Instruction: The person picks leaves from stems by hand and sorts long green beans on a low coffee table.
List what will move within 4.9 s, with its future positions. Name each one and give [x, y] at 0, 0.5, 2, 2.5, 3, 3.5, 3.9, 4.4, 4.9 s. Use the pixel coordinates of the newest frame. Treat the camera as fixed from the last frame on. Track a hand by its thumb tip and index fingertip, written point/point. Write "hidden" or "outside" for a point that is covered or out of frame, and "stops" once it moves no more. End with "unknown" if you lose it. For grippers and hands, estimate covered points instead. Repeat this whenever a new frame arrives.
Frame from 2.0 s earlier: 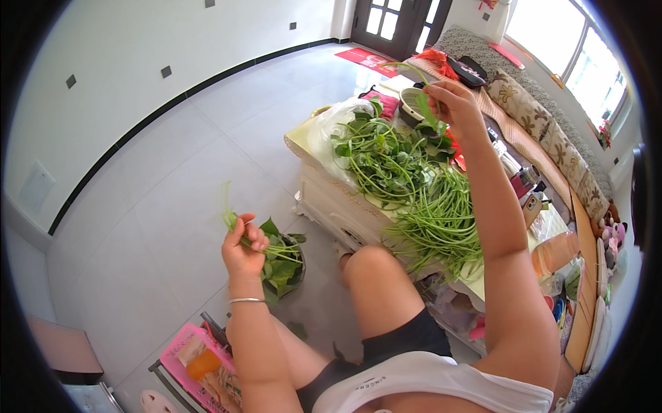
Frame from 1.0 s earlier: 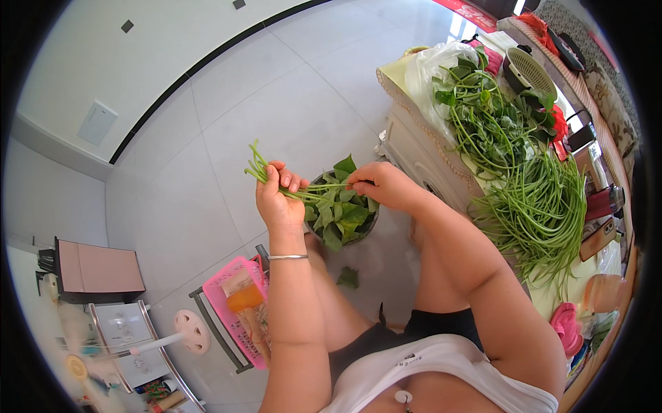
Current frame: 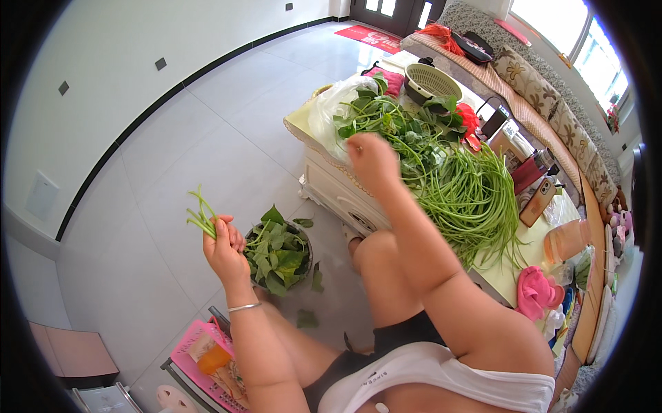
bunch of green stems: [214, 229] [239, 229] [203, 239] [184, 260] [170, 270] [186, 262] [197, 254] [190, 253] [197, 251]
dark green leaf: [306, 319] [306, 319] [306, 319] [306, 319] [306, 319] [305, 313] [329, 232] [301, 217] [314, 216]
small green leaf: [303, 222] [303, 222] [303, 222] [303, 222] [303, 222] [303, 222] [303, 222] [295, 210] [310, 208]
left hand: [218, 219]/[228, 221] [239, 210]/[251, 205] [204, 228]/[213, 227] [179, 244]/[189, 242] [166, 255]/[175, 249] [179, 245]/[188, 240] [193, 240]/[201, 237] [186, 246]/[194, 241] [194, 243]/[203, 240]
right hand: [353, 147]/[353, 146] [436, 118]/[435, 116] [283, 218]/[284, 223] [306, 323]/[308, 324] [311, 302]/[309, 298] [319, 322]/[317, 319] [323, 250]/[325, 248] [306, 228]/[305, 227] [311, 221]/[313, 220]

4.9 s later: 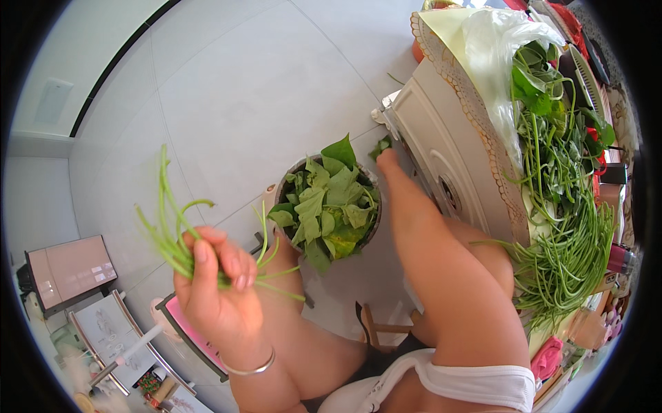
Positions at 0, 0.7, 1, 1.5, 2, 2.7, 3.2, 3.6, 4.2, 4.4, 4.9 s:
bunch of green stems: [199, 266] [222, 245] [218, 231] [275, 217] [296, 199] [296, 200] [296, 200] [310, 205] [404, 234] [405, 253] [336, 216]
long curved green stem: hidden hidden hidden hidden hidden hidden hidden [574, 89] [539, 215] [413, 211] [414, 213]
left hand: [192, 245]/[211, 236] [216, 215]/[233, 211] [210, 204]/[225, 202] [248, 178]/[266, 169] [283, 164]/[298, 161] [283, 161]/[298, 158] [289, 164]/[304, 162] [303, 167]/[318, 167] [426, 227]/[449, 196] [417, 239]/[451, 207] [298, 174]/[311, 172]
right hand: [376, 152]/[378, 151] [332, 246]/[341, 219] [321, 243]/[322, 226] [575, 125]/[568, 126] [550, 153]/[545, 132] [563, 161]/[557, 147] [538, 76]/[530, 69] [584, 82]/[580, 73] [583, 146]/[569, 106] [426, 160]/[410, 127] [458, 230]/[439, 204]

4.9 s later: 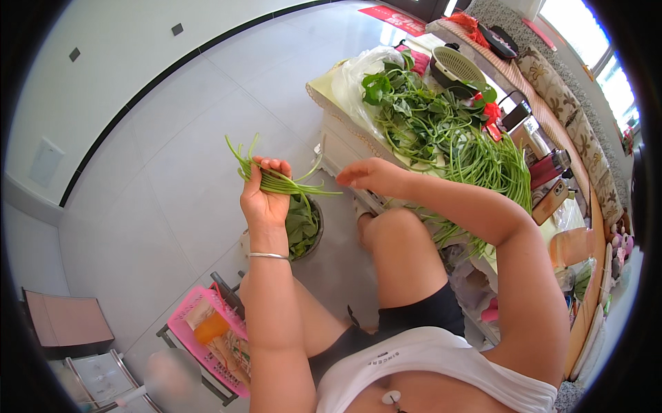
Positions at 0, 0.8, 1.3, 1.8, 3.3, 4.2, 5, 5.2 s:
bunch of green stems: [271, 182] [177, 239] [182, 235] [227, 201] [261, 190] [253, 190] [265, 186] [266, 183]
long curved green stem: [308, 173] [248, 216] hidden hidden hidden hidden hidden hidden
long leafy green stem: hidden hidden hidden hidden [466, 50] [414, 40] [301, 148] [278, 167]
left hand: [251, 164]/[256, 161] [159, 227]/[159, 224] [168, 222]/[172, 216] [225, 186]/[233, 183] [257, 171]/[265, 171] [253, 172]/[260, 173] [260, 170]/[269, 166] [269, 170]/[281, 169]
right hand: [353, 189]/[338, 180] [301, 203]/[301, 211] [294, 190]/[297, 179] [355, 114]/[351, 104] [463, 26]/[456, 21] [410, 5]/[411, 10] [287, 114]/[290, 125] [281, 151]/[279, 155]

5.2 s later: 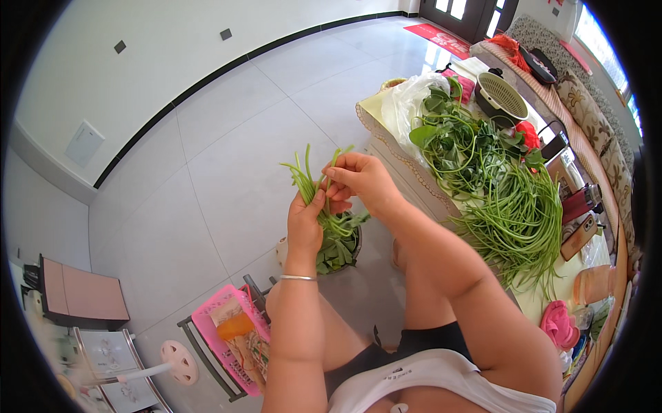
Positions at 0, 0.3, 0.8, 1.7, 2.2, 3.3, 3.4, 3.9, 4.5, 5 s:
bunch of green stems: [314, 198] [309, 201] [273, 212] [282, 205] [267, 207] [308, 206] [307, 207] [283, 209] [254, 218] [241, 220]
long leafy green stem: [328, 184] [327, 180] [264, 178] hidden hidden hidden hidden hidden hidden hidden
thin leafy green stem: hidden hidden hidden hidden hidden [427, 87] [380, 130] [310, 210] [317, 199] [285, 220]
left hand: [319, 186]/[330, 186] [317, 197]/[323, 201] [264, 194]/[269, 193] [295, 197]/[298, 198] [272, 194]/[277, 196] [299, 184]/[314, 183] [304, 186]/[318, 183] [278, 190]/[287, 185] [243, 199]/[253, 199] [237, 200]/[246, 201]
right hand: [333, 170]/[330, 173] [355, 159]/[348, 163] [332, 221]/[323, 217] [319, 205]/[317, 206] [321, 204]/[325, 196] [427, 96]/[429, 96] [385, 134]/[389, 131] [332, 212]/[329, 206] [360, 181]/[358, 184] [331, 201]/[338, 189]

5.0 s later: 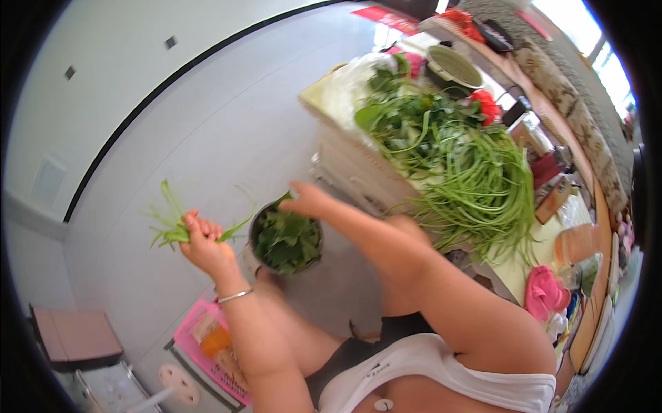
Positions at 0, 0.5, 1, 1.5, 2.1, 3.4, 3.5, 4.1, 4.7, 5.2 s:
bunch of green stems: [192, 234] [208, 220] [220, 217] [233, 215] [254, 206] [210, 219] [209, 220] [226, 212] stops
thin leafy green stem: [236, 227] [258, 208] [272, 205] hidden hidden hidden hidden hidden hidden hidden
short leafy green stem: hidden hidden [449, 113] [457, 31] [288, 192] hidden hidden hidden hidden hidden
green stem with broad leaf: hidden hidden hidden hidden hidden hidden hidden [408, 74] [426, 27] [288, 160]
left hand: [185, 214]/[195, 214] [200, 202]/[209, 203] [212, 197]/[219, 197] [223, 194]/[231, 194] [268, 197]/[274, 198] [209, 206]/[216, 206] [210, 205]/[217, 205] [221, 194]/[229, 195] [222, 196]/[230, 194] [231, 198]/[237, 195]
right hand: [285, 199]/[291, 185] [399, 116]/[411, 118] [448, 109]/[450, 114] [466, 22]/[455, 17] [289, 180]/[286, 189] [279, 204]/[284, 192] [279, 198]/[283, 185] [407, 89]/[409, 82] [429, 27]/[424, 17] [289, 170]/[281, 163]

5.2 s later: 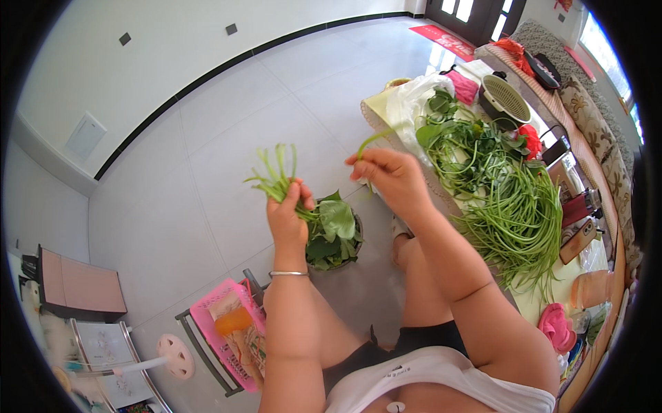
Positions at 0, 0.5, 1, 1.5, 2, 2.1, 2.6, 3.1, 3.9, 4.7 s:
bunch of green stems: [288, 197] [304, 189] [263, 208] [249, 208] [278, 200] [278, 202] [284, 200] [287, 201] [309, 192] [321, 188]
green stem with broad leaf: [359, 158] [327, 198] [309, 203] hidden hidden hidden hidden hidden hidden hidden
leafy green stem: hidden hidden hidden hidden hidden hidden [462, 114] [482, 80] [358, 170] hidden
left hand: [293, 183]/[298, 182] [314, 185]/[318, 184] [259, 191]/[264, 194] [250, 192]/[257, 197] [270, 180]/[276, 184] [270, 182]/[276, 186] [279, 180]/[284, 184] [282, 181]/[288, 182] [320, 185]/[323, 186] [334, 188]/[337, 191]
right hand: [359, 167]/[352, 159] [334, 206]/[331, 189] [344, 205]/[342, 206] [326, 207]/[338, 186] [456, 122]/[451, 114] [461, 138]/[454, 135] [465, 123]/[461, 121] [501, 82]/[498, 81] [357, 175]/[357, 171] [369, 170]/[367, 162]

